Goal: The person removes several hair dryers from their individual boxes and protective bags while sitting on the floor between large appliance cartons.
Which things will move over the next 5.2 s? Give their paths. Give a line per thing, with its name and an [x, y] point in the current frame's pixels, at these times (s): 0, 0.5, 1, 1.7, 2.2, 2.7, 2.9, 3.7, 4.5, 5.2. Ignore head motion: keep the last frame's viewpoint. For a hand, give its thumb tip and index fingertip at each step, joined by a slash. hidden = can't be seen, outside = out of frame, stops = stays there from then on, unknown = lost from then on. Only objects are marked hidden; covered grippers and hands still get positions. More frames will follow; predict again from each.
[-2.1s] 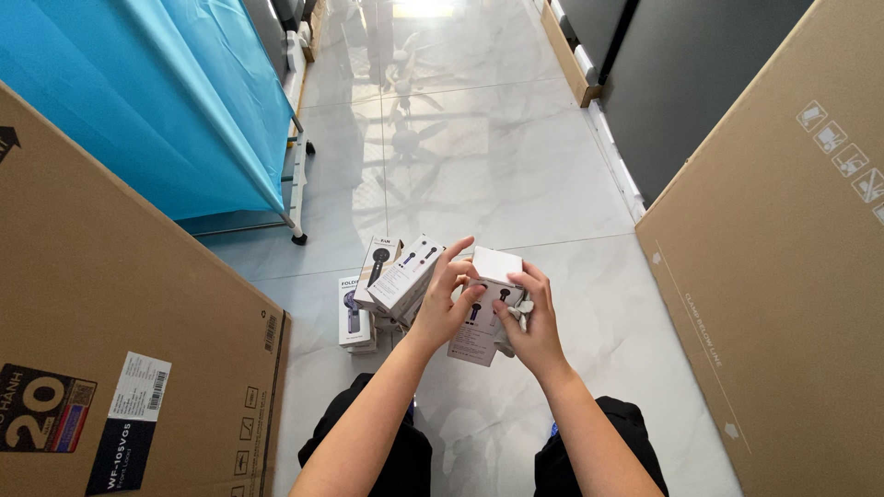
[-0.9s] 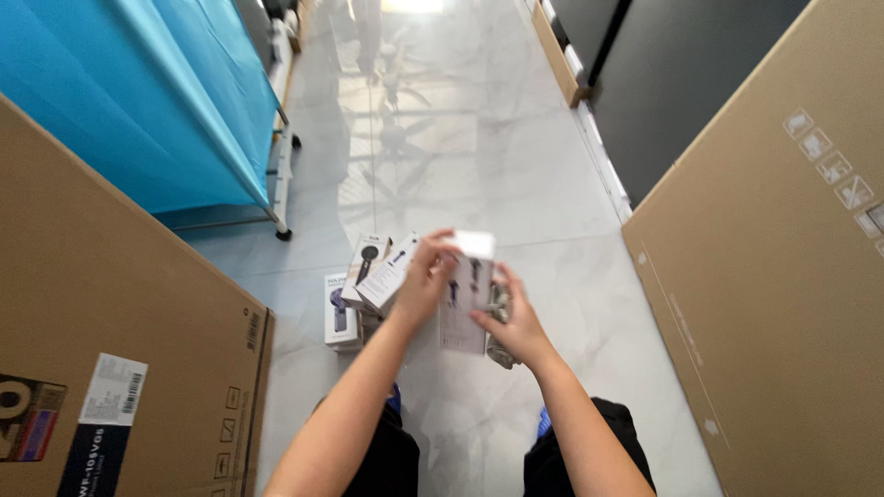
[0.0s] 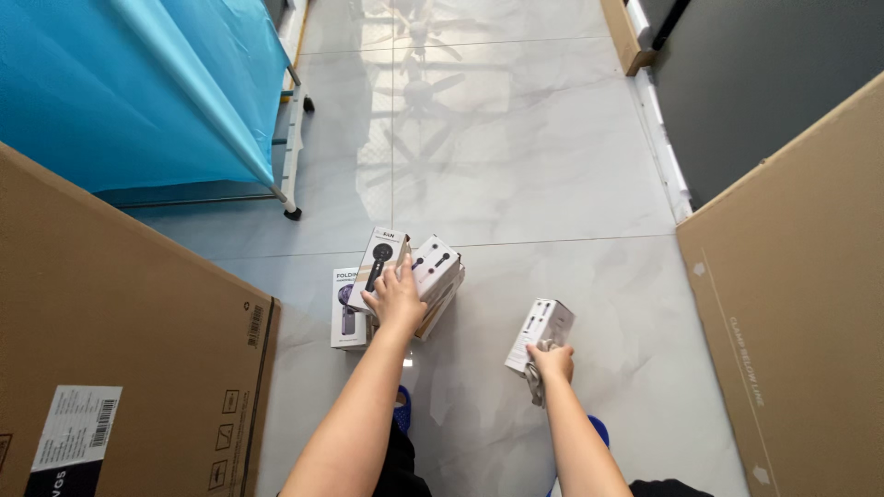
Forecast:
white product box with small fan pictures: [539, 334] [541, 396] stops
white fan box with flap lid: [427, 272] [430, 266] [527, 329] [522, 350] [498, 333] [529, 349] [529, 363] [511, 340] [492, 368] [507, 364]
gray cloth work glove: [537, 376] [551, 355] [548, 366] [530, 372] [523, 369] [517, 367] [529, 362] [534, 350] [532, 374] [538, 370]
left hand: [425, 307]/[407, 255] [422, 297]/[405, 254] [515, 345]/[513, 282] [517, 341]/[506, 291] [570, 413]/[578, 371] [515, 353]/[522, 335] [514, 368]/[503, 360] [503, 353]/[502, 334] [495, 420]/[512, 321] [507, 388]/[508, 300]
right hand: [524, 347]/[565, 351] [530, 324]/[544, 307] [541, 312]/[553, 285] [501, 353]/[563, 313] [495, 335]/[510, 305] [492, 350]/[543, 312] [496, 348]/[555, 309] [502, 356]/[548, 309] [483, 390]/[531, 325] [496, 387]/[534, 323]

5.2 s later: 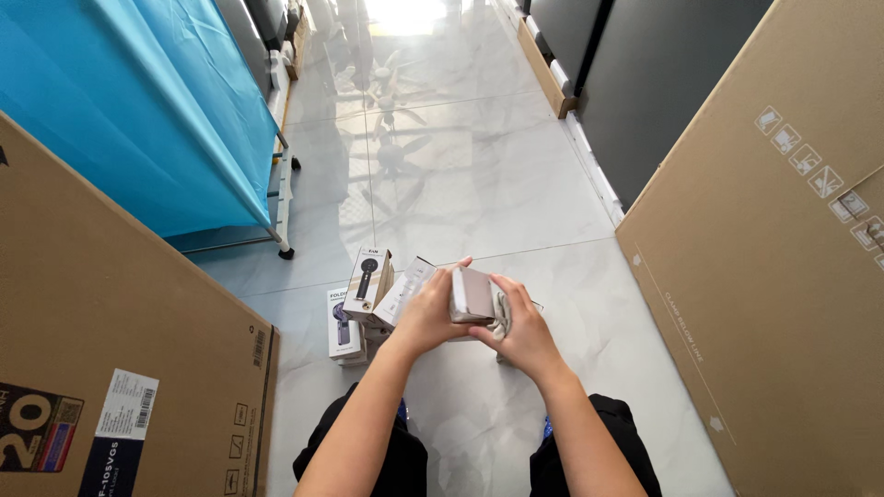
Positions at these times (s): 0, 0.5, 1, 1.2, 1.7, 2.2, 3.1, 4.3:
white fan box with flap lid: [472, 300] [472, 295] [462, 303] [459, 308] [460, 313] [454, 310] [432, 309] hidden
gray cloth work glove: [500, 312] [512, 338] [502, 307] [500, 314] [496, 318] [487, 319] hidden [396, 289]
white handheld fan: hidden hidden hidden hidden hidden hidden [318, 284] [343, 287]
white translucent protective bag: hidden [466, 292] [458, 295] [454, 298] [449, 302] [441, 299] [314, 284] [339, 286]
left hand: [478, 330]/[469, 257] [482, 325]/[457, 251] [473, 330]/[455, 258] [465, 333]/[456, 266] [438, 309]/[461, 293] [432, 286]/[442, 277] [288, 281]/[288, 271] [289, 275]/[301, 273]
right hand: [470, 330]/[493, 276] [515, 281]/[515, 276] [488, 301]/[488, 277] [474, 327]/[482, 284] [459, 338]/[482, 286] [452, 340]/[474, 292] [443, 331]/[447, 286] [382, 312]/[382, 262]

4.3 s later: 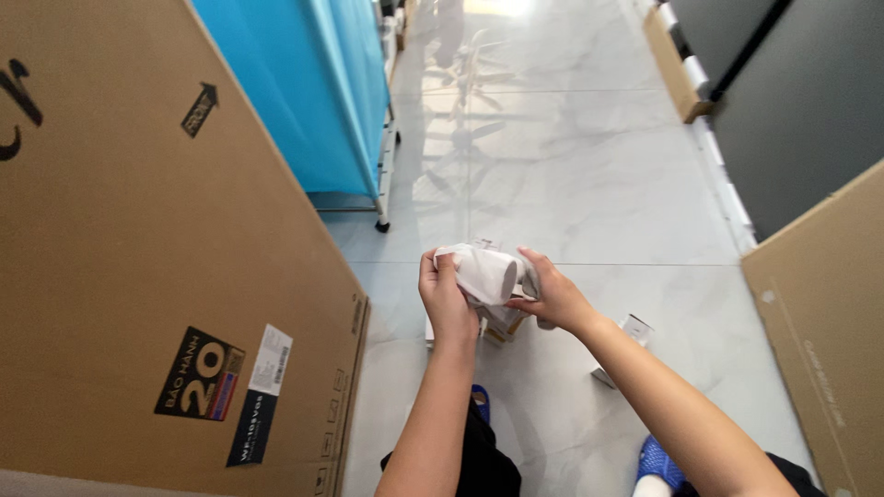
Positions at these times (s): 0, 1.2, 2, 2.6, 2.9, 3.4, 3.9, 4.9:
gray cloth work glove: [529, 286] [615, 392] [613, 381] [615, 385] [614, 379] [709, 326] [655, 321] [701, 339]
white handheld fan: [482, 273] [600, 277] [617, 267] [621, 274] [612, 261] [589, 247] [647, 282] [678, 377]
white translucent protective bag: [477, 272] [614, 306] [623, 312] [638, 315] [632, 308] [605, 303] [616, 356] [621, 413]
left hand: [441, 252]/[452, 253] [632, 315]/[621, 298] [588, 291]/[597, 305] [645, 325]/[629, 292] [633, 312]/[623, 310] [610, 297]/[593, 286] [640, 346]/[645, 329] [642, 411]/[646, 393]
right hand: [509, 306]/[518, 255] [633, 337]/[605, 331] [639, 326]/[612, 316] [643, 324]/[606, 327] [642, 324]/[601, 332] [748, 334]/[764, 328] [648, 337]/[655, 324] [705, 311]/[687, 310]

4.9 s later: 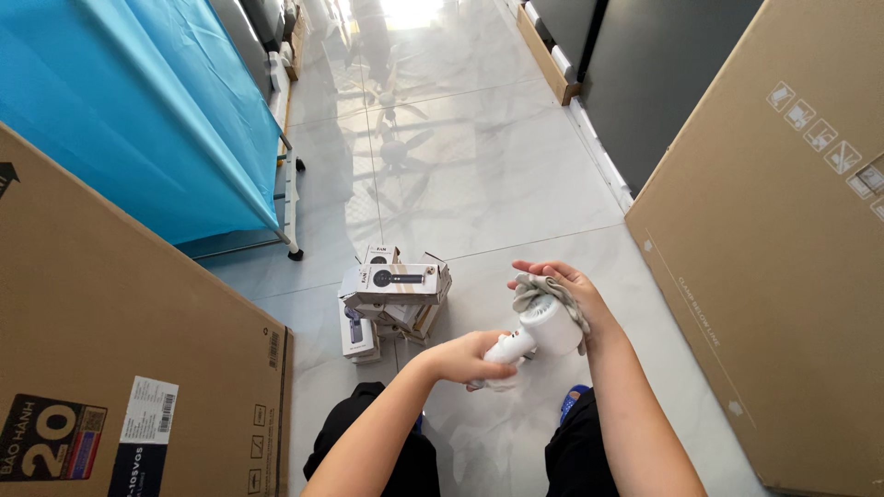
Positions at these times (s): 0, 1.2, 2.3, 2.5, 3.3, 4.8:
gray cloth work glove: [548, 294] [476, 308] [543, 295] [556, 298] [533, 291] [545, 299]
white handheld fan: [537, 334] [473, 265] [519, 316] [527, 321] [488, 245] [502, 281]
white translucent protective bag: [495, 380] [458, 305] [486, 364] [488, 369] [478, 292] [470, 314]
left hand: [508, 373]/[517, 356] [478, 310]/[434, 251] [493, 355]/[490, 334] [499, 362]/[501, 343] [486, 284]/[469, 281] [470, 282]/[475, 277]
right hand: [545, 268]/[533, 271] [480, 311]/[483, 296] [538, 267]/[512, 272] [552, 266]/[513, 274] [558, 266]/[537, 260] [511, 290]/[527, 262]

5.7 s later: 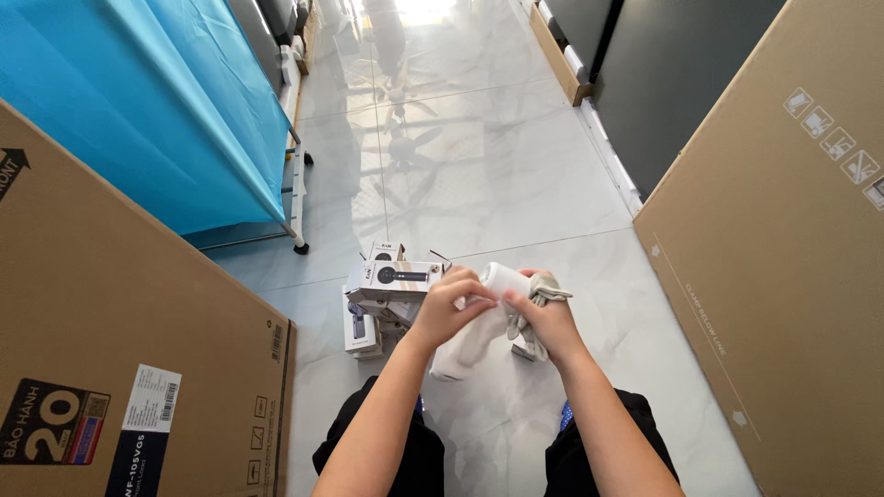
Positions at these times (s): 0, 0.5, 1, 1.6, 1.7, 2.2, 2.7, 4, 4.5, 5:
gray cloth work glove: [536, 304] [530, 315] [516, 320] [533, 304] [529, 306] [515, 315] [529, 316] [520, 323] [533, 313] [509, 310]
white handheld fan: [499, 291] [486, 310] [479, 321] [487, 293] [482, 291] [469, 296] [471, 293] [476, 302] [474, 306] [473, 311]
left hand: [494, 306]/[490, 298] [484, 310]/[480, 303] [455, 267]/[462, 268] [492, 303]/[484, 263] [484, 295]/[476, 260] [469, 278]/[462, 265] [453, 271]/[467, 265] [478, 285]/[479, 275] [484, 296]/[479, 272] [480, 288]/[477, 279]
right hand: [509, 291]/[518, 275] [494, 317]/[497, 291] [481, 327]/[487, 299] [502, 296]/[506, 270] [502, 301]/[503, 267] [486, 312]/[494, 305] [500, 307]/[505, 310] [491, 308]/[508, 309] [514, 289]/[512, 284] [487, 306]/[491, 297]

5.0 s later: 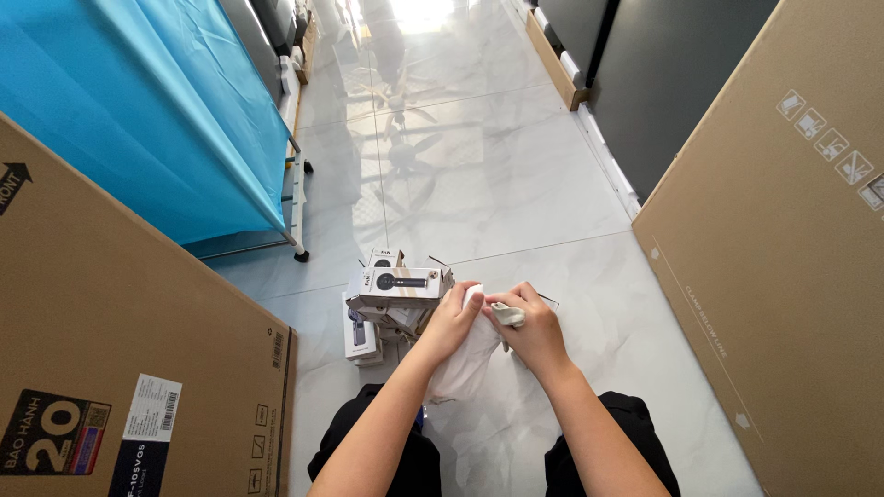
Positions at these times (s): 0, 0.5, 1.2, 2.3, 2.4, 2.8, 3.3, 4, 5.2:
gray cloth work glove: [507, 315] [522, 317] [516, 317] [507, 299] [510, 298] [519, 300] [485, 353] [479, 359] [485, 343]
white handheld fan: [471, 316] [475, 313] [471, 309] [473, 298] [475, 298] [477, 300] [443, 297] [440, 299] [453, 308]
white translucent protective bag: [466, 356] [466, 350] [465, 346] [477, 334] [477, 335] [487, 337] [449, 338] [446, 339] [455, 351]
left hand: [478, 293]/[476, 283] [493, 299]/[477, 284] [488, 298]/[466, 283] [480, 287]/[454, 268] [482, 290]/[457, 268] [475, 286]/[460, 268] [416, 270]/[440, 261] [414, 264]/[442, 263] [425, 267]/[462, 284]
right hand: [485, 311]/[489, 301] [504, 298]/[500, 302] [491, 327]/[502, 315] [495, 305]/[502, 301] [499, 299]/[506, 296] [500, 295]/[507, 292] [462, 350]/[462, 342] [464, 340]/[463, 333] [473, 323]/[476, 313]

